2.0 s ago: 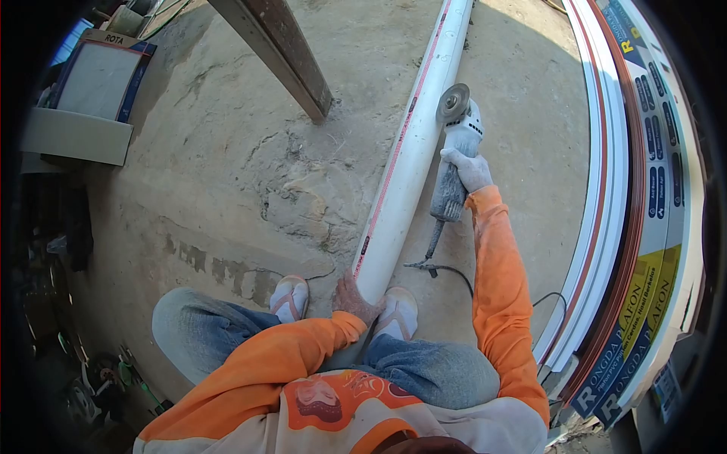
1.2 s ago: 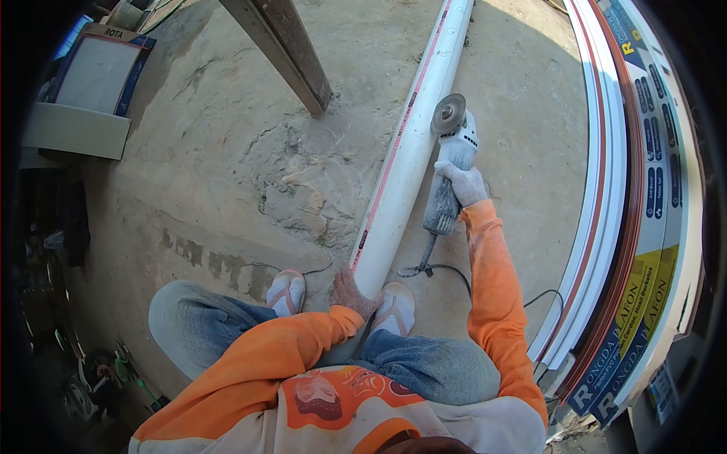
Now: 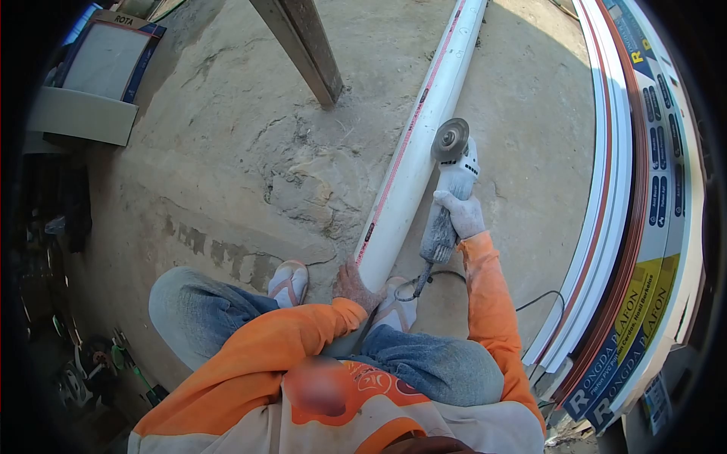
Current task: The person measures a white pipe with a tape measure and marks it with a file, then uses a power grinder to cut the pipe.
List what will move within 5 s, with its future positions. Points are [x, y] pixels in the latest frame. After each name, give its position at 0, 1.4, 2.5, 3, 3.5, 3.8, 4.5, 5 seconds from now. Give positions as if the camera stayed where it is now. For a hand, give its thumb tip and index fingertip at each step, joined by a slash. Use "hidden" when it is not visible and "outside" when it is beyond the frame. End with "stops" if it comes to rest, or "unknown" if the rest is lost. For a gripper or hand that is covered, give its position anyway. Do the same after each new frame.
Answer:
corded angle grinder: [452, 191] [443, 216] [487, 153] [474, 125] [469, 128] [468, 133] [463, 145] [460, 161]
left hand: [384, 286]/[348, 251] [384, 288]/[348, 251] [380, 297]/[348, 271] stops
right hand: [439, 190]/[446, 187] [430, 218]/[438, 212] [476, 147]/[479, 149] [463, 118]/[465, 128] [458, 121]/[464, 130] [455, 127]/[461, 136] [450, 140]/[457, 150] [445, 158]/[451, 163]

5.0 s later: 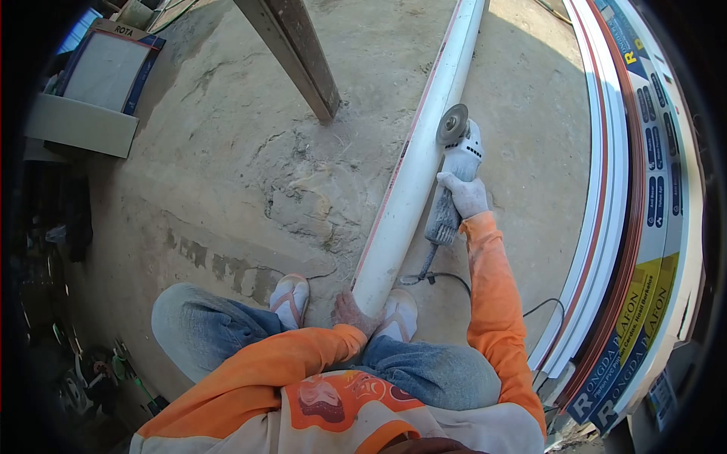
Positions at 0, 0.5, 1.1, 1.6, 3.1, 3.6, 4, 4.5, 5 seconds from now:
corded angle grinder: [457, 174] [453, 181] [448, 196] [445, 210] [495, 201] [478, 136] [471, 131] [469, 132] [468, 139]
left hand: [384, 309]/[348, 282] [383, 309]/[348, 282] [383, 309]/[348, 282] [375, 317]/[349, 294] [414, 231]/[378, 196] [382, 308]/[354, 285] stops
right hand: [442, 171]/[448, 175] [438, 180]/[444, 184] [434, 196]/[437, 195] [429, 210]/[435, 205] [485, 198]/[491, 194] [465, 131]/[471, 140] [460, 125]/[466, 135] [458, 126]/[463, 135] [455, 134]/[460, 142]

